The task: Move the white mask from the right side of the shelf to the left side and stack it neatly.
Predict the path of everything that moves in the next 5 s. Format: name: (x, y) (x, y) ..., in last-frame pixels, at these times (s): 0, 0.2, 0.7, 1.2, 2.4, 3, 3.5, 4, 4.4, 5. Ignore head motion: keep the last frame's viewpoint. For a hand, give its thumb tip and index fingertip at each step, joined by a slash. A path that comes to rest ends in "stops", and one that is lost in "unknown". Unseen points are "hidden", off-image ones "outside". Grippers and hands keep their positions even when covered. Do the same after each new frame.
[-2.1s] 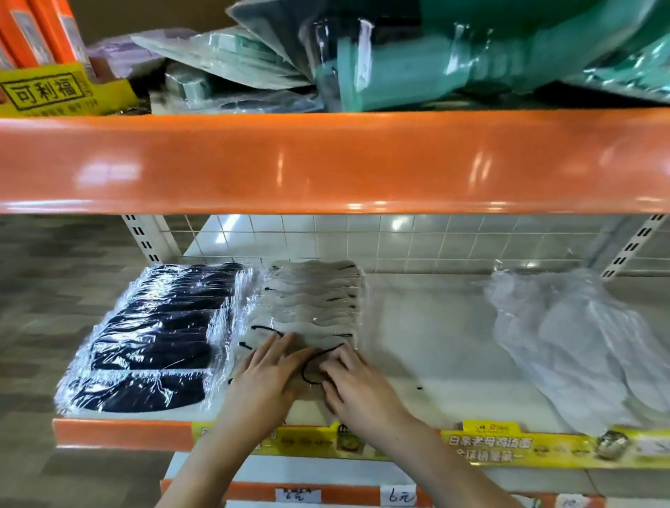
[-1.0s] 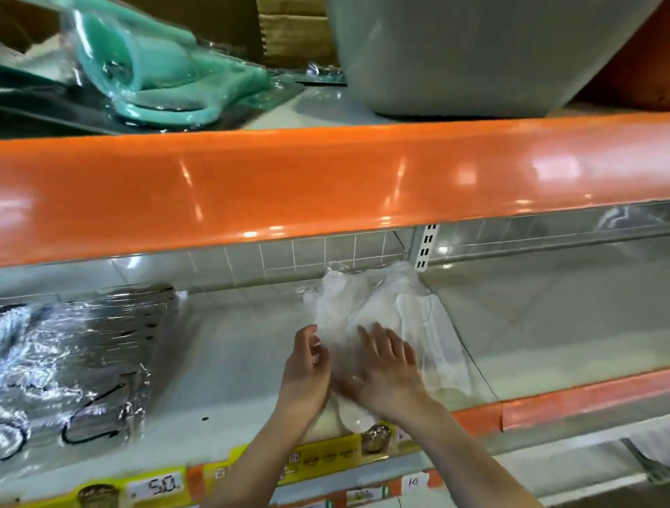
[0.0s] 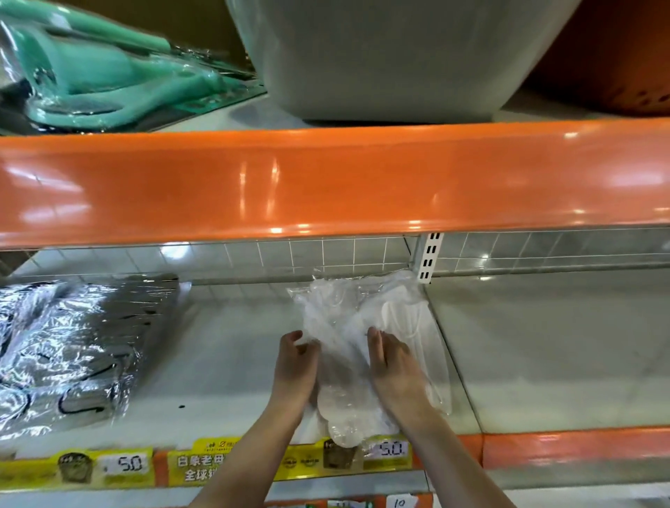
white mask in clear wrapper: (327, 330) (341, 320) (370, 311) (383, 307) (266, 314) (247, 325) (224, 323) (165, 304) (216, 320) (227, 301)
left hand: (311, 343)/(316, 347) (333, 347)/(338, 357) (332, 368)/(339, 332) (365, 367)/(388, 352) (259, 344)/(260, 325) (202, 341)/(193, 320) (189, 372)/(199, 327) (165, 318)/(173, 314) (181, 339)/(196, 344) (219, 326)/(218, 307)
right hand: (376, 340)/(371, 341) (345, 352)/(358, 344) (376, 347)/(386, 344) (387, 348)/(393, 349) (354, 356)/(357, 338) (283, 331)/(270, 324) (244, 309)/(238, 315) (206, 319)/(229, 301) (268, 314)/(264, 303) (231, 320)/(248, 309)

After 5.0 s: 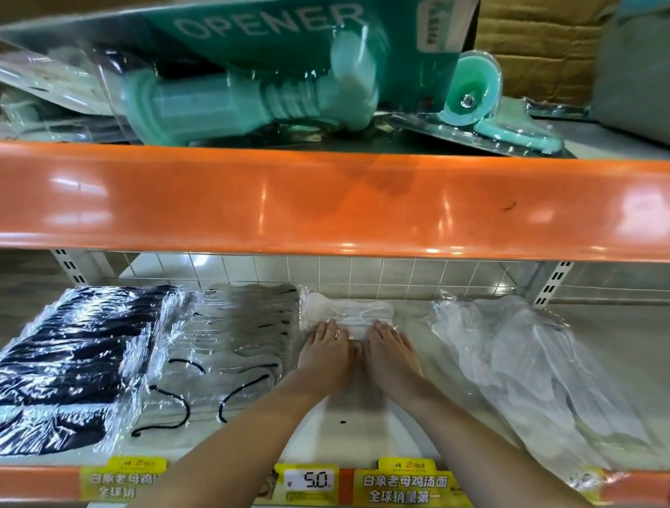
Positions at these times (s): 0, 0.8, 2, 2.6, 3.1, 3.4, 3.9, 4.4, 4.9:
white mask in clear wrapper: (348, 315) (358, 312) (362, 312) (362, 312) (362, 312) (362, 312) (362, 312) hidden hidden
white mask in clear wrapper: hidden hidden (481, 340) (491, 333) (443, 336) (414, 339) (378, 335) (360, 317) (353, 315)
left hand: (352, 340)/(340, 321) (375, 337)/(376, 313) (465, 333)/(477, 345) (465, 327)/(470, 322) unknown
right hand: (364, 335)/(368, 325) (407, 340)/(403, 318) (486, 344)/(482, 349) (515, 327)/(526, 339) (481, 330)/(477, 303) (454, 329)/(463, 335) (417, 340)/(420, 321) (398, 332)/(381, 311) (377, 337)/(372, 328)

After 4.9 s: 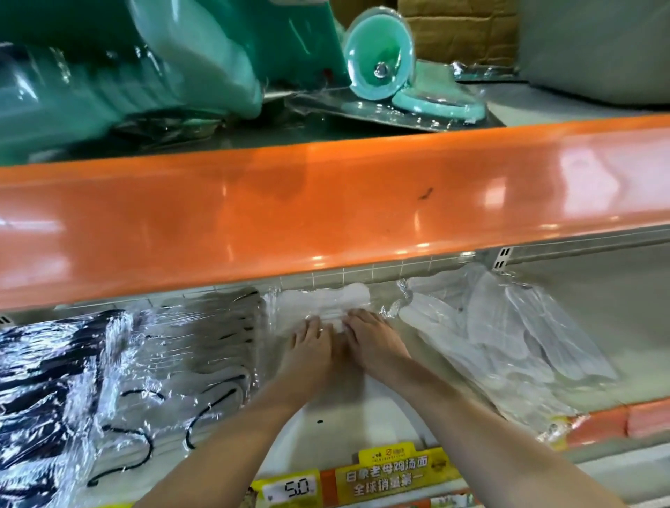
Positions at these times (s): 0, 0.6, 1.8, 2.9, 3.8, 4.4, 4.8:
white mask in clear wrapper: (445, 330) (445, 330) (420, 320) (333, 309) (324, 313) stops
left hand: (331, 338)/(327, 315) (421, 341)/(418, 324) (407, 301)/(413, 317) (319, 318)/(340, 303) (380, 322)/(382, 302) (460, 326)/(463, 320) (460, 325)/(481, 325)
right hand: (346, 327)/(341, 319) (432, 332)/(425, 311) (440, 292)/(440, 274) (380, 324)/(368, 307) (405, 322)/(394, 307) (473, 334)/(488, 315) (494, 340)/(486, 324)

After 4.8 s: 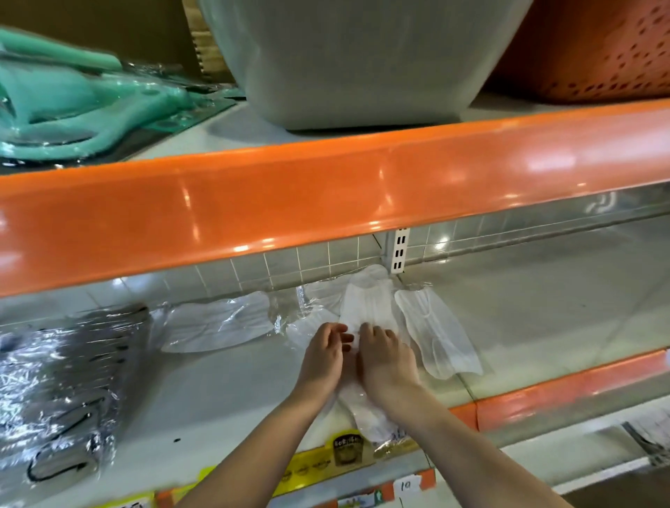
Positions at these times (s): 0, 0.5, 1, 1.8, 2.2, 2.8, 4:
white mask in clear wrapper: (367, 319) (356, 309) (311, 334) (205, 331) (196, 327) (186, 337) (211, 328)
left hand: (333, 331)/(350, 330) (344, 334)/(339, 320) (285, 345)/(274, 329) (188, 356)/(213, 340) (181, 346)/(212, 323) (212, 345)/(210, 321) (339, 331)/(331, 317)
right hand: (367, 343)/(363, 328) (361, 336)/(352, 328) (336, 328)/(339, 332) (255, 355)/(261, 326) (268, 377)/(254, 356) (221, 343)/(230, 316) (335, 359)/(347, 318)

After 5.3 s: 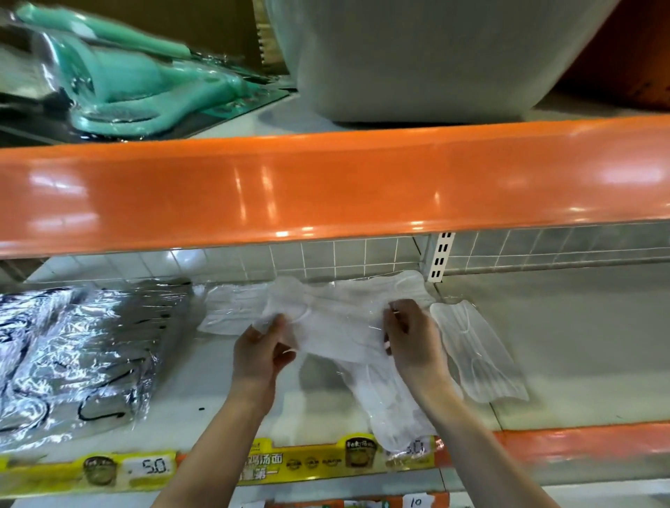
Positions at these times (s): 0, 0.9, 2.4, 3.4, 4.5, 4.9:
white mask in clear wrapper: (330, 323) (248, 317) (240, 318) (240, 318) (240, 318) hidden
white mask in clear wrapper: hidden (419, 353) (419, 353) (369, 340) (246, 301) (241, 315)
left hand: (284, 317)/(287, 319) (190, 327)/(180, 297) (353, 358)/(359, 353) (354, 324)/(359, 329) (210, 293)/(247, 307) (216, 345)/(212, 335)
right hand: (392, 312)/(385, 318) (290, 323)/(276, 310) (367, 338)/(368, 320) (387, 359)/(379, 346) (278, 330)/(278, 332) (248, 330)/(245, 332)

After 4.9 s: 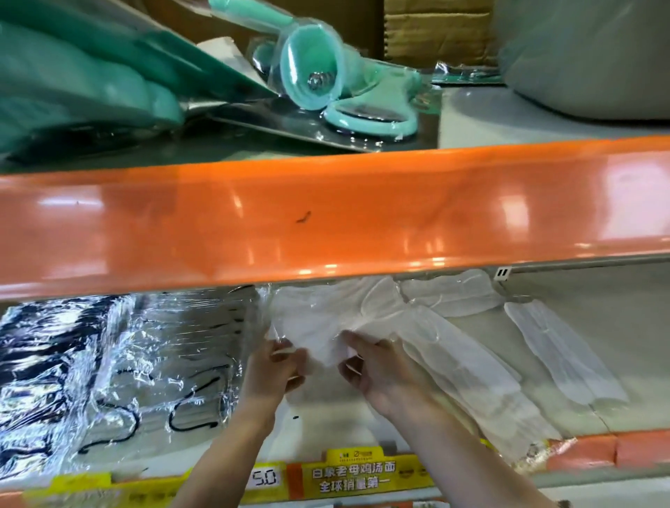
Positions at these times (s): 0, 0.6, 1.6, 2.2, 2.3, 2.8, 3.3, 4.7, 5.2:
white mask in clear wrapper: (461, 356) (461, 356) (461, 356) (451, 358) (446, 356) (457, 344) (435, 332) (325, 332) (326, 332)
left hand: (305, 351)/(298, 340) (280, 322)/(277, 292) (370, 349)/(373, 331) (427, 368)/(423, 352) (431, 368)/(426, 352) (448, 330)/(445, 336) (400, 330)/(392, 309) (319, 341)/(311, 315) (396, 346)/(393, 325)
right hand: (339, 335)/(339, 337) (367, 328)/(364, 304) (406, 336)/(404, 314) (443, 364)/(460, 341) (453, 357)/(461, 340) (464, 340)/(465, 343) (456, 338)/(455, 339) (355, 353)/(353, 330) (405, 344)/(401, 319)

